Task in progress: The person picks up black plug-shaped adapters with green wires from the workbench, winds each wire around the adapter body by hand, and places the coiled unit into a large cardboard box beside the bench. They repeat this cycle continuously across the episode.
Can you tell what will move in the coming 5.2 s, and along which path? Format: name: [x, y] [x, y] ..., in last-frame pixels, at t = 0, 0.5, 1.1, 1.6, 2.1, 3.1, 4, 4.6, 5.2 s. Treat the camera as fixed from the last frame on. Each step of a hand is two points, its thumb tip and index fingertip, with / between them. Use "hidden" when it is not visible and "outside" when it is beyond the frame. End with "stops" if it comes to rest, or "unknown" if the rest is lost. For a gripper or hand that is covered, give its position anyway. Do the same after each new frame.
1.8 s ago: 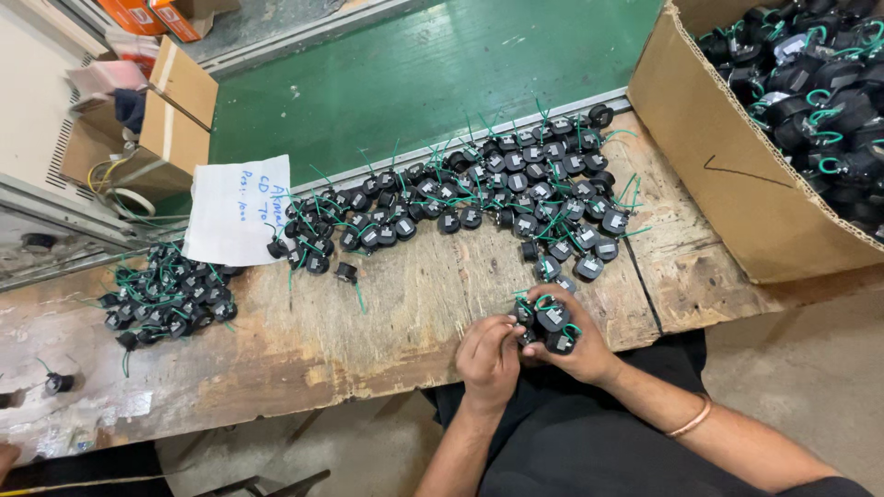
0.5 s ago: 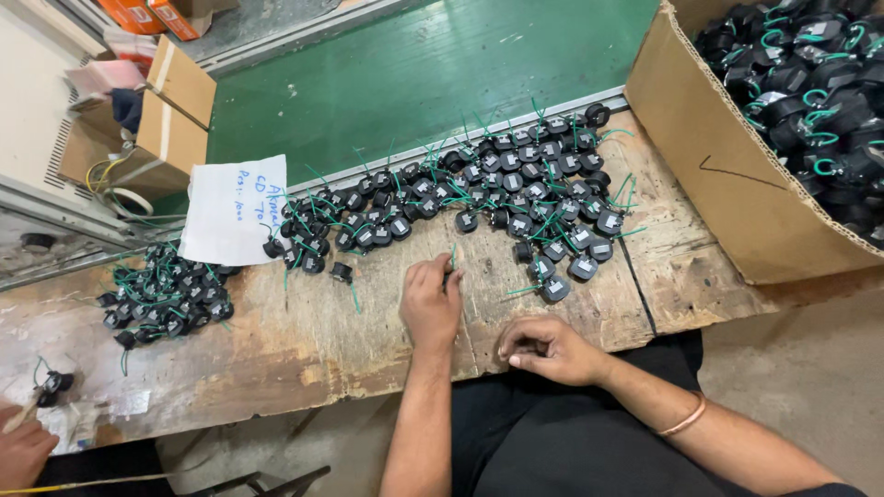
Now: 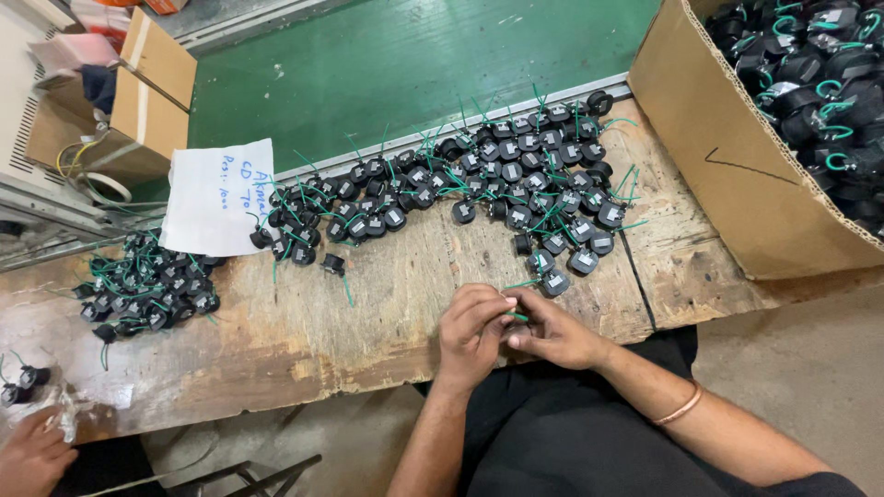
black adapter with green wire: [511, 324] [518, 343] [507, 338] [519, 359] hidden hidden hidden hidden hidden
black adapter with green wire: [540, 261] [540, 261] [540, 261] [525, 272] [523, 329] [535, 335] hidden hidden [534, 292]
black adapter with green wire: [554, 282] [554, 282] [554, 282] [554, 282] [554, 282] [503, 279] [527, 322] [533, 317] [556, 311]
black adapter with green wire: [522, 243] [522, 243] [522, 243] [522, 243] [522, 243] [522, 243] [522, 243] [507, 259] [479, 293]
left hand: [511, 313]/[512, 304] [508, 323]/[508, 315] [510, 325]/[490, 326] [511, 270]/[509, 262] [511, 313]/[518, 306] [492, 281]/[494, 266] [524, 302]/[504, 298] [501, 265]/[492, 255] [485, 280]/[488, 269]
right hand: [508, 342]/[495, 299] [514, 363]/[499, 307] [500, 356]/[504, 334] [510, 370]/[489, 344] [507, 346]/[497, 310] [511, 347]/[500, 325] [510, 333]/[510, 307] [510, 338]/[511, 311] [524, 322]/[515, 281]

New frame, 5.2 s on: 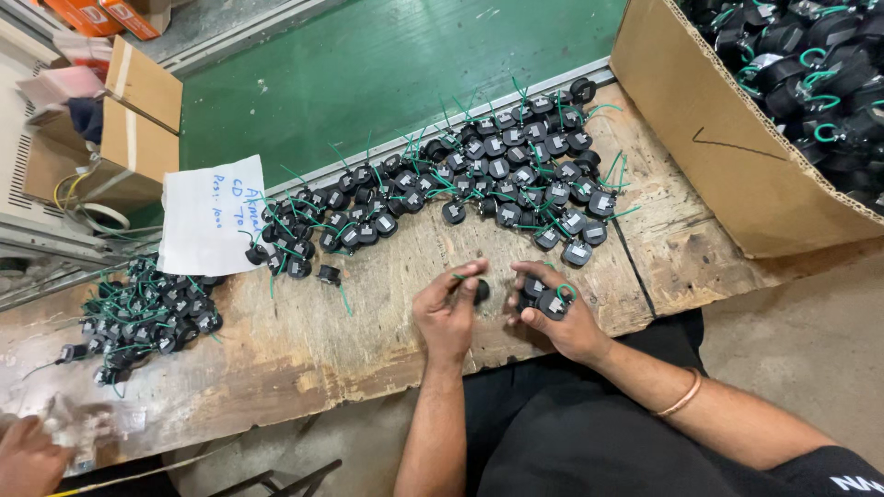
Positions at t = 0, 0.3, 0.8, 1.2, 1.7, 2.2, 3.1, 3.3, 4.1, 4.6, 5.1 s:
black adapter with green wire: [554, 304] [546, 317] [544, 318] [556, 317] [559, 294] [554, 323] hidden hidden hidden hidden hidden
black adapter with green wire: [477, 291] [521, 312] [517, 313] [526, 314] [532, 281] [536, 301] hidden hidden hidden hidden hidden
black adapter with green wire: hidden [529, 217] [529, 217] [526, 223] [513, 306] [516, 318] hidden hidden hidden hidden hidden
black adapter with green wire: hidden hidden hidden hidden [525, 232] [525, 232] [529, 232] [513, 241] [524, 298] [523, 299] [541, 284]
black adapter with green wire: [453, 213] [453, 213] [453, 213] [453, 213] [453, 213] [453, 213] [453, 213] [453, 213] [453, 213] [453, 213] [459, 236]
left hand: [483, 278]/[484, 267] [516, 293]/[521, 282] [512, 291]/[501, 283] [514, 253]/[518, 235] [490, 276]/[490, 266] [515, 300]/[496, 293] [532, 269]/[541, 238] [508, 251]/[511, 238] [514, 279]/[514, 272] [521, 278]/[507, 273] [478, 228]/[460, 219]
right hand: [524, 316]/[513, 277] [510, 337]/[510, 306] [510, 333]/[508, 300] [516, 335]/[512, 310] [537, 302]/[519, 267] [515, 333]/[522, 291] [773, 37]/outside [769, 10]/outside [511, 313]/[504, 290] [514, 310]/[515, 286] [527, 295]/[521, 269]

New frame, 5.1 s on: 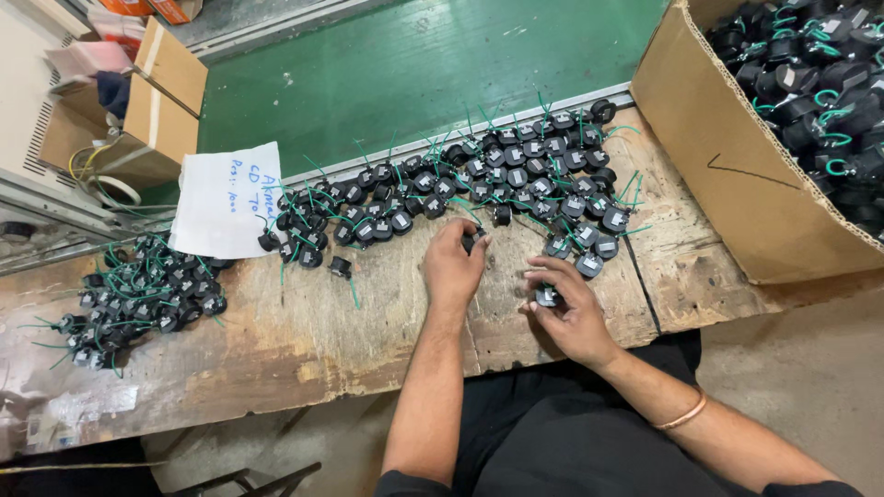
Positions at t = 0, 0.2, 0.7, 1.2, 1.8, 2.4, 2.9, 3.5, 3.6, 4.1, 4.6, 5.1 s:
black adapter with green wire: [471, 240] [490, 240] [543, 287] [550, 289] [553, 284] hidden hidden hidden hidden hidden hidden hidden
black adapter with green wire: [434, 206] [434, 206] [434, 206] [434, 206] [481, 253] [535, 301] [546, 301] [552, 304] [547, 312] [564, 301] [575, 295] [547, 291]
black adapter with green wire: hidden hidden hidden hidden hidden [455, 241] [451, 258] [515, 297] [527, 298] [546, 290] [553, 282] [548, 281]
left hand: [487, 236]/[471, 226] [502, 250]/[495, 235] [537, 272]/[544, 263] [503, 231]/[497, 223] [478, 242]/[479, 234] [529, 287]/[532, 279] [486, 250]/[476, 243] [519, 279]/[519, 266] [530, 281]/[530, 272] [535, 276]/[522, 272] [539, 278]/[545, 269] [536, 260]/[529, 256]
right hand: [531, 306]/[528, 279] [531, 301]/[540, 254] [529, 299]/[531, 267] [528, 297]/[533, 276] [526, 296]/[533, 255] [521, 315]/[519, 280] [518, 310]/[533, 292] [520, 309]/[526, 275] [515, 315]/[524, 281] [529, 303]/[536, 269] [540, 296]/[552, 268] [538, 302]/[543, 269]

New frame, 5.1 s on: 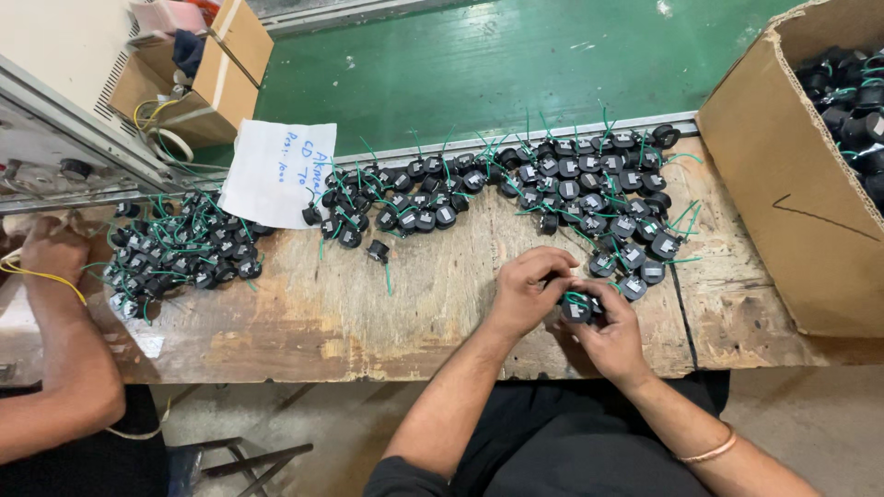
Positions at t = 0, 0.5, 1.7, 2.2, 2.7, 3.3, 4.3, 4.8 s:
white paper note with blue handwriting: [279, 174] [279, 174] [279, 174] [279, 174] [279, 174] [279, 174] [279, 174] [336, 222]
black adapter with green wire: [577, 309] [598, 302] [601, 300] hidden hidden hidden hidden hidden
black adapter with green wire: hidden hidden hidden hidden hidden [446, 253] [446, 253] [446, 291]
black adapter with green wire: hidden hidden [445, 216] [445, 217] [452, 226] [460, 233] [460, 233] [468, 255]
cluster of black adapters with green wires: [345, 206] [345, 206] [345, 206] [345, 206] [345, 206] [345, 206] [350, 205] [443, 222]
left hand: [571, 276]/[565, 271] [577, 276]/[581, 277] [576, 291]/[573, 283] [456, 218]/[436, 189] [442, 209]/[440, 198] [568, 288]/[571, 279] [365, 177]/[323, 155] [458, 230]/[427, 208]
right hand: [564, 319]/[574, 287] [564, 305]/[586, 285] [576, 308]/[580, 273] [844, 188]/outside [679, 260]/[689, 243] [540, 335]/[541, 316] stops

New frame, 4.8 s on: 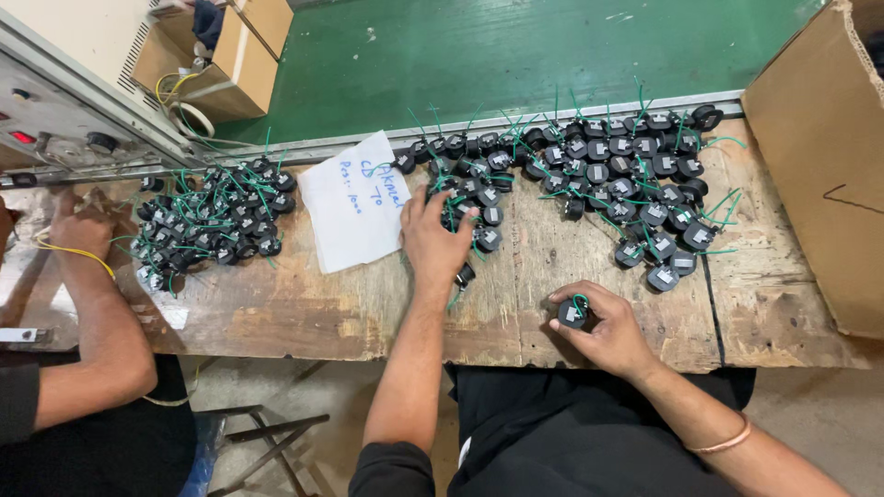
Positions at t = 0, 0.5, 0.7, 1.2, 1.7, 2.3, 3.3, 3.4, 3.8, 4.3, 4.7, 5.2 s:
white paper note with blue handwriting: [355, 202] [383, 222] [382, 229] [386, 216] [268, 80] [369, 226] [260, 186] [256, 113] [269, 76] stops
black adapter with green wire: [573, 313] [576, 311] [569, 314] [563, 329] [570, 319] [565, 319] [564, 324] [569, 316] [574, 316] [575, 313] [570, 337] hidden
black adapter with green wire: [464, 275] [495, 313] [495, 313] [495, 313] [495, 313] [495, 313] [495, 313] [495, 313] [495, 313] [495, 313] [488, 307] [563, 342]
black adapter with green wire: [488, 239] [539, 248] stops
cluster of black adapters with green wires: [463, 204] [491, 227] stops
left hand: [478, 212]/[447, 189] [407, 227]/[378, 204] [372, 264]/[322, 246] [383, 256]/[342, 234] [304, 114]/[233, 103] [433, 205]/[396, 172] [279, 185]/[245, 158] [254, 108]/[219, 92] [341, 152]/[307, 129] [466, 328]/[471, 297] [490, 331]/[495, 312] [549, 324]/[553, 314]
right hand: [556, 324]/[557, 301] [558, 323]/[560, 300] [554, 329]/[555, 305] [547, 343]/[544, 320] [553, 332]/[552, 312] [549, 334]/[549, 313] [550, 336]/[549, 316] [554, 330]/[554, 310] [558, 327]/[559, 306] [572, 331]/[556, 302] [558, 348]/[546, 329] [554, 358]/[552, 310]

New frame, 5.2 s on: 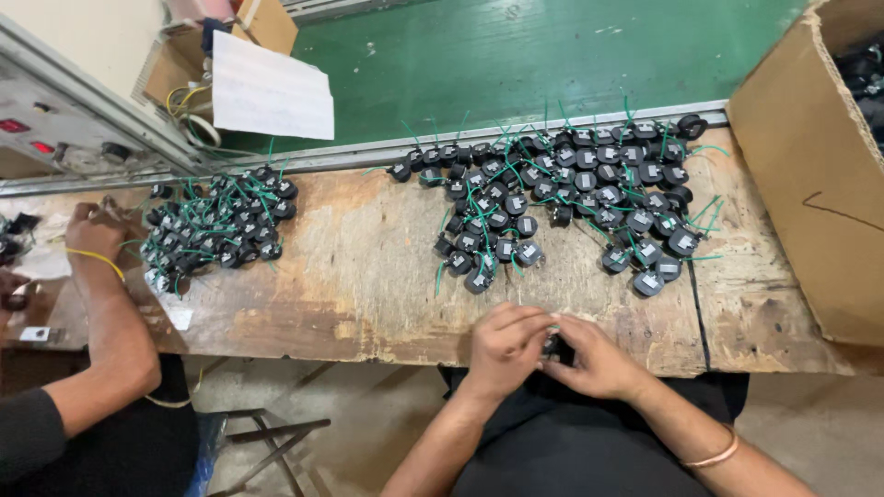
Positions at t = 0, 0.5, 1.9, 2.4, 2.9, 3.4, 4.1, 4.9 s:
black adapter with green wire: [552, 345] [553, 351] [557, 344] [544, 361] [557, 345] [541, 359] [557, 349] [574, 358]
cluster of black adapters with green wires: [482, 231] [482, 231] [482, 231] [530, 266] [570, 281] stops
pile of black adapters with green wires: [217, 225] [217, 225] [391, 231] [388, 207] stops
left hand: [540, 328]/[543, 318] [557, 340]/[537, 336] [411, 296]/[357, 271] [539, 293]/[494, 250] [428, 298]/[407, 285] [478, 285]/[431, 254] [410, 272]/[374, 250] [423, 314]/[420, 301]
right hand: [548, 362]/[546, 315] [553, 358]/[550, 329] [545, 355]/[533, 340] [536, 371]/[525, 360] [545, 354]/[535, 342] [531, 377]/[521, 365] [537, 364]/[527, 350] [548, 374]/[544, 361]

